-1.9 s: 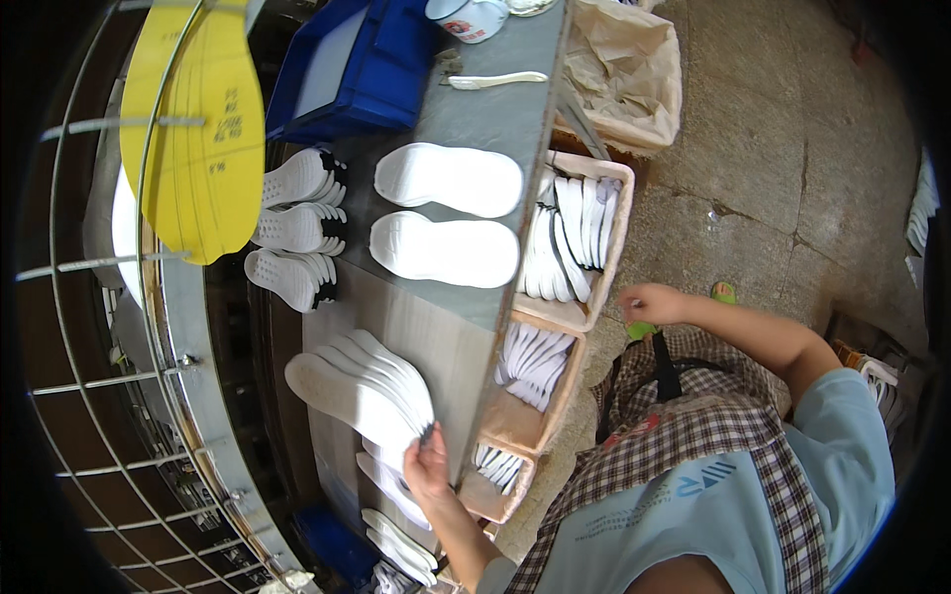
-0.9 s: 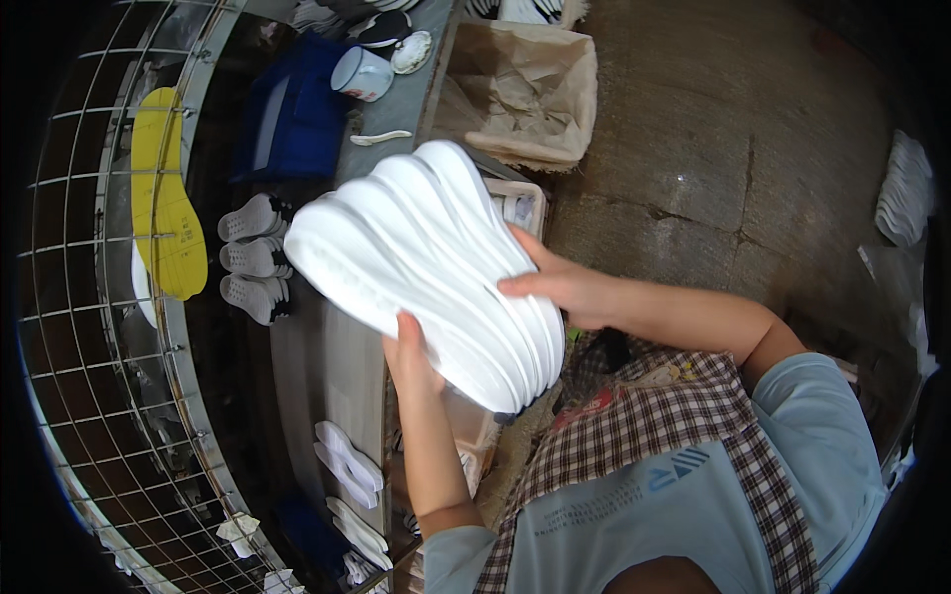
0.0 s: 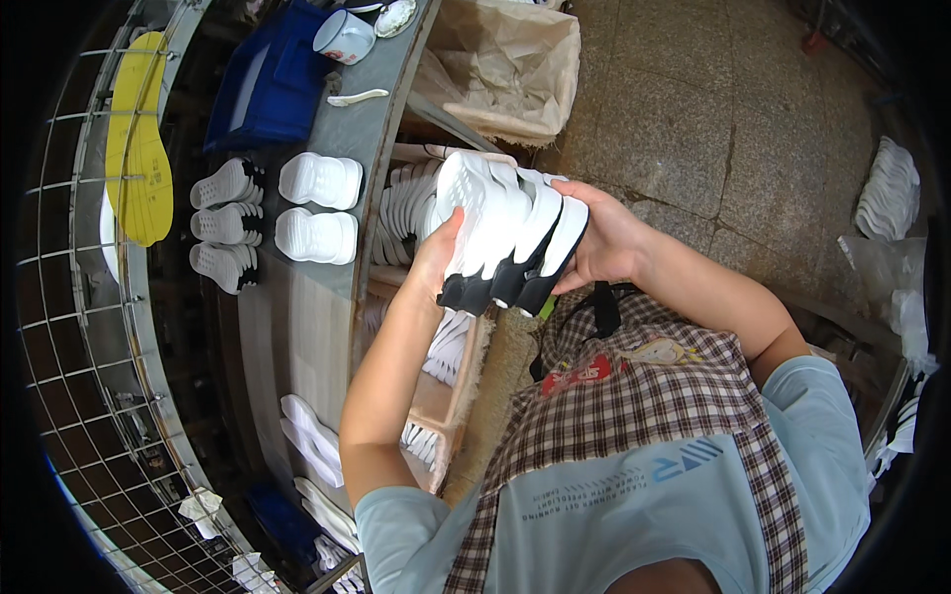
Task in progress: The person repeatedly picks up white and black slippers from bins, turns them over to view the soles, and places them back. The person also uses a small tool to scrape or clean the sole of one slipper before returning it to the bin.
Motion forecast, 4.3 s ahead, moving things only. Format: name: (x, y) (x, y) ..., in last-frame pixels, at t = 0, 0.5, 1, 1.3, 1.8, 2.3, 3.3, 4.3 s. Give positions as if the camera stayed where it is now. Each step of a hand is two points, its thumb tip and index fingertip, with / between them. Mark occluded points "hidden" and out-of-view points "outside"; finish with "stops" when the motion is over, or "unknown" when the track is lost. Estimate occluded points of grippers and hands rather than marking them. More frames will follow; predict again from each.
small stack of white and black soles: (510, 238) (515, 235) (492, 222) (457, 209) (434, 207) (437, 200) (299, 340) (284, 357)
white sole with black heel: (470, 230) (473, 225) (442, 213) (411, 208) (395, 208) (379, 209) (270, 364) (271, 379)
white sole with black tread: (557, 249) (564, 246) (543, 227) (518, 209) (498, 203) (500, 199) (327, 316) (270, 325)
left hand: (463, 208)/(501, 212) (463, 201)/(500, 206) (447, 190)/(488, 179) (434, 191)/(468, 172) (426, 201)/(447, 172) (412, 193)/(432, 163) (257, 354)/(272, 316) (260, 380)/(272, 356)
right hand: (556, 181)/(528, 221) (558, 179)/(530, 217) (534, 152)/(506, 192) (515, 132)/(492, 175) unknown

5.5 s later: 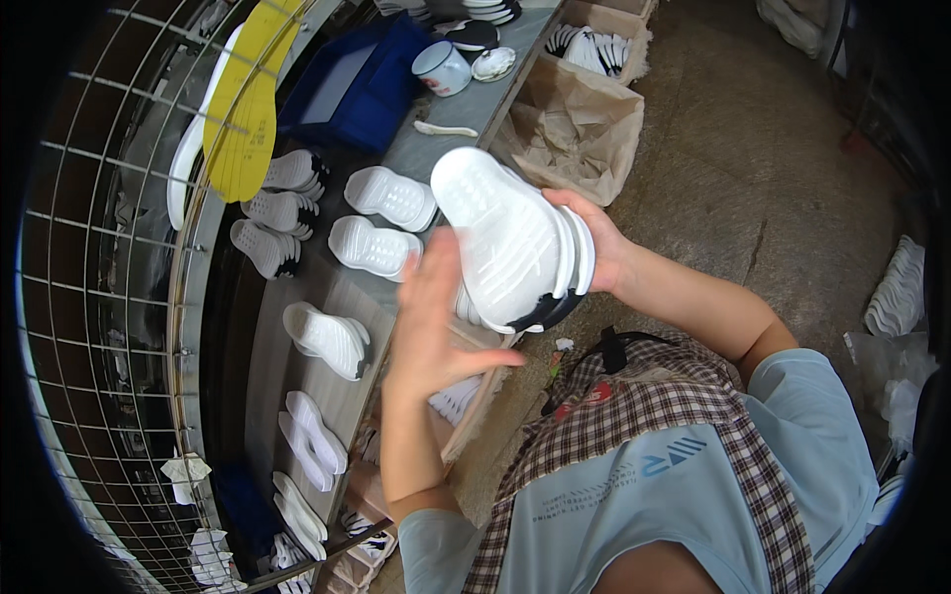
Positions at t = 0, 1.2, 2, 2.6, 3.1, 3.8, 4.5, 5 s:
white sole with black heel: (498, 241) (521, 189) (508, 228) (509, 228) (546, 212) (590, 195) (614, 106) (628, 14)
white sole with black tread: (576, 260) (580, 177) (592, 199) (585, 206) (579, 208) (636, 219) (629, 182) (608, 23)
left hand: (507, 358)/(453, 258) (520, 188)/(511, 167) (522, 214)/(537, 190) (526, 210)/(543, 189) unknown
right hand: (548, 189)/(500, 211) (626, 251)/(602, 161) (643, 232)/(597, 171) (626, 205)/(586, 159) (600, 201)/(572, 164) (643, 187)/(617, 162) (669, 320)/(668, 319) (751, 211)/(744, 215)

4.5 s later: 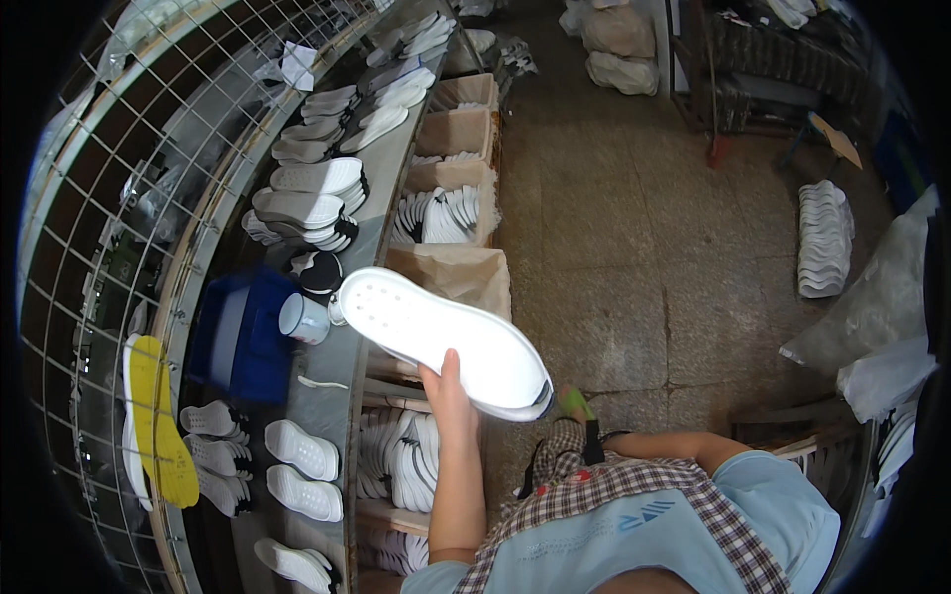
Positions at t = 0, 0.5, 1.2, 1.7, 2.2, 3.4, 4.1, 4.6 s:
white sole with black heel: (443, 339) (444, 203) (483, 91) (469, 65) (447, 40) hidden hidden hidden
white sole with black tread: (478, 407) (426, 225) (464, 100) (447, 56) (448, 59) (469, 62) (562, 116) (560, 172)
thin red tool: hidden hidden (518, 81) (515, 57) (482, 20) hidden hidden hidden
left hand: (452, 352)/(432, 338) (458, 213)/(440, 213) (499, 98)/(481, 97) (477, 65)/(467, 72) (445, 58)/(436, 61) (468, 57)/(453, 69) (566, 113)/(566, 124) (569, 181)/(536, 172)
right hand: (595, 457)/(595, 454) (629, 336)/(626, 340) (528, 82)/(531, 93) (514, 62)/(518, 64) (479, 27)/(482, 29) (492, 58)/(494, 65) (552, 160)/(558, 168) (551, 228)/(558, 234)

